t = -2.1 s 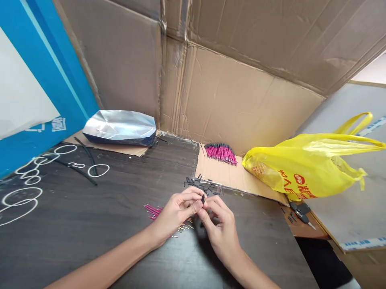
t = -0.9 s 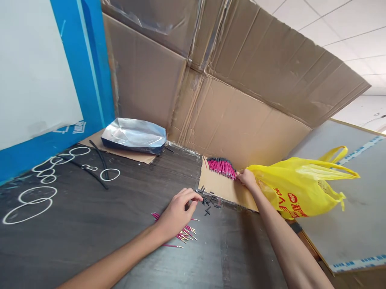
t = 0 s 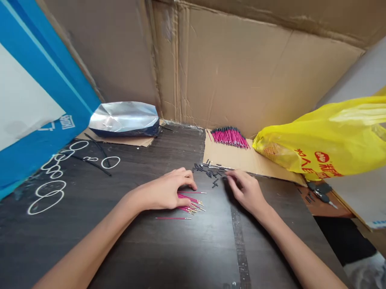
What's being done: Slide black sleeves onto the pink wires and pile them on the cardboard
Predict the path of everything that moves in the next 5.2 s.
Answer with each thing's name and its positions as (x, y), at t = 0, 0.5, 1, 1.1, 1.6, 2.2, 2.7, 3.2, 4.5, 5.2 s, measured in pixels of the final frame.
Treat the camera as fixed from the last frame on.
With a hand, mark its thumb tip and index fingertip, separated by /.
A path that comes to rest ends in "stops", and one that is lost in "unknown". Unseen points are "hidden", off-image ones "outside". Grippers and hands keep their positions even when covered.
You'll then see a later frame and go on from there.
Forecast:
left hand: (193, 200)/(197, 193) (198, 197)/(196, 195) (199, 193)/(196, 200) (201, 191)/(197, 197) (205, 190)/(206, 194) (207, 192)/(203, 198) (208, 192)/(203, 198) (208, 193)/(203, 199) (210, 192)/(207, 197) (210, 190)/(208, 195)
right hand: (231, 179)/(226, 177) (222, 184)/(219, 180) (217, 185)/(216, 187) (217, 187)/(216, 189) (216, 194)/(214, 197) (218, 191)/(217, 194) (218, 191)/(217, 195) (216, 195)/(214, 197) (217, 193)/(217, 187) (222, 187)/(217, 184)

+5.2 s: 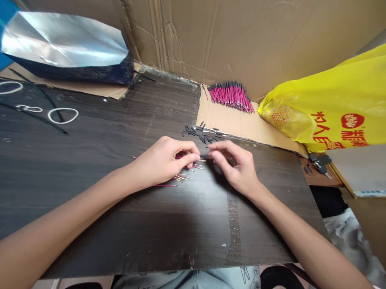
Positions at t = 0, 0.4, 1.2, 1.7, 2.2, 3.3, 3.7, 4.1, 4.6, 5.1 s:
bunch of pink wires: (194, 158) (193, 152) (194, 154) (196, 157) (198, 157) (199, 157) (193, 149) (191, 146) (195, 147) (196, 150)
short black sleeve: hidden hidden (206, 151) (204, 155) (206, 154) (206, 153) (201, 144) hidden hidden hidden
short black sleeve: hidden hidden hidden hidden hidden hidden hidden hidden (221, 144) (206, 153)
left hand: (200, 158)/(197, 164) (199, 154)/(196, 161) (199, 154)/(197, 162) (204, 159)/(199, 166) (205, 159)/(202, 162) (206, 159)/(201, 165) (201, 149)/(195, 156) (197, 145)/(195, 151) (197, 148)/(199, 149) (199, 149)/(201, 151)
right hand: (214, 155)/(209, 152) (213, 149)/(209, 151) (210, 152)/(209, 156) (206, 157)/(209, 162) (203, 161)/(209, 161) (207, 157)/(209, 160) (218, 147)/(215, 144) (226, 145)/(224, 145) (225, 146)/(221, 149) (211, 156)/(208, 156)

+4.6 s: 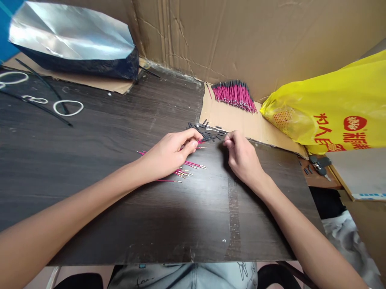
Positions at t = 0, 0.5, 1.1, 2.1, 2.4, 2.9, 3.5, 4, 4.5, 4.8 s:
bunch of pink wires: (198, 144) (199, 147) (200, 145) (200, 147) (203, 150) (201, 145) (201, 151) (202, 153) (203, 156) (204, 156)
short black sleeve: (224, 142) (210, 150) (210, 150) (208, 151) hidden hidden hidden hidden hidden hidden
left hand: (201, 144)/(202, 146) (202, 146)/(204, 148) (201, 146)/(203, 147) (202, 146)/(204, 148) (206, 151)/(208, 152) (203, 148)/(205, 147) (207, 155)/(211, 149) (209, 157)/(206, 163) (210, 160)/(207, 169) (210, 160)/(205, 170)
right hand: (228, 144)/(224, 147) (214, 153)/(211, 153) (216, 152)/(212, 153) (215, 153)/(211, 156) (212, 158)/(205, 161) (220, 147)/(217, 143) (211, 157)/(210, 150) (216, 153)/(214, 152) (216, 153)/(210, 154) (216, 153)/(210, 155)

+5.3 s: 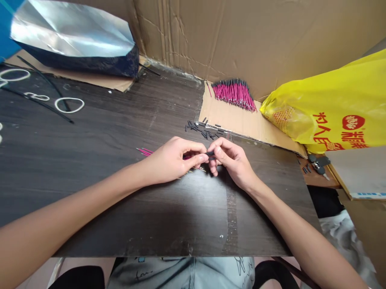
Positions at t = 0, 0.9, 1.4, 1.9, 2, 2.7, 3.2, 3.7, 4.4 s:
bunch of pink wires: (204, 156) (203, 148) (197, 138) (258, 100) (251, 103) (251, 102) hidden hidden hidden
bunch of pink wires: hidden (163, 166) (163, 166) (163, 166) (163, 166) (163, 166) (172, 163) (193, 153) (200, 158)
left hand: (209, 159)/(203, 169) (214, 150)/(210, 159) (204, 141)/(204, 155) (190, 131)/(202, 132) (188, 134)/(202, 136) (186, 142)/(196, 147) (173, 163)/(181, 157) (189, 150)/(182, 155) (200, 157)/(200, 160)
right hand: (215, 150)/(211, 154) (201, 157)/(204, 166) (197, 155)/(193, 150) (259, 103)/(257, 109) (254, 104)/(256, 109) (257, 103)/(254, 103) (217, 159)/(214, 157) (218, 154)/(218, 157) (209, 164)/(207, 166)

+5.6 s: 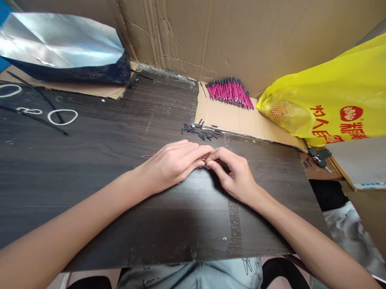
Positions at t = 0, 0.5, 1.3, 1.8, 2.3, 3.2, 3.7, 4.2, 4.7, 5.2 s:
bunch of pink wires: (203, 161) (203, 165) (210, 159) (204, 151) (207, 155) (203, 160) (196, 157) (188, 148) (189, 164) (190, 165)
short black sleeve: hidden hidden hidden (221, 185) (221, 185) (221, 185) (221, 185) (217, 172) (213, 159) (213, 161)
left hand: (204, 163)/(212, 154) (205, 163)/(218, 151) (206, 161)/(209, 159) (203, 151)/(203, 153) (205, 156)/(206, 158) (206, 160)/(207, 166) (206, 159)/(204, 165) (200, 148)/(198, 156) (204, 163)/(204, 171) (205, 165)/(204, 173)
right hand: (210, 163)/(208, 168) (208, 165)/(206, 163) (218, 155)/(214, 159) (219, 151)/(218, 148) (216, 157)/(211, 153) (217, 157)/(210, 157) (215, 178)/(214, 174) (220, 159)/(221, 161) (217, 158)/(216, 159) (215, 159)/(215, 161)

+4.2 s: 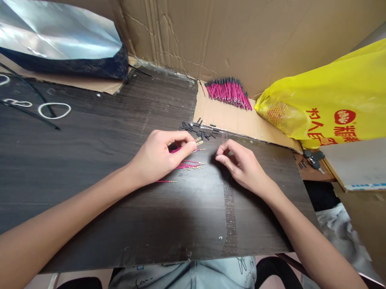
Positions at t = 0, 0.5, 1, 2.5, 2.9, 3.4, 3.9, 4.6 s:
bunch of pink wires: (186, 146) (189, 162) (189, 163) (200, 166) (200, 165) (199, 166) (187, 148) (183, 145)
short black sleeve: (214, 172) (210, 158) (210, 161) (207, 165) (206, 164) hidden hidden hidden
left hand: (198, 147)/(196, 155) (202, 162)/(201, 170) (202, 164)/(201, 172) (202, 164)/(198, 170) (201, 163)/(197, 167) (202, 164)/(198, 168) (196, 146)/(198, 150) (193, 143)/(190, 152)
right hand: (217, 159)/(218, 161) (214, 158)/(213, 158) (213, 159)/(212, 160) (207, 167)/(212, 166) (208, 164)/(212, 167) (207, 162)/(207, 166) (213, 143)/(210, 135) (208, 141)/(207, 145)

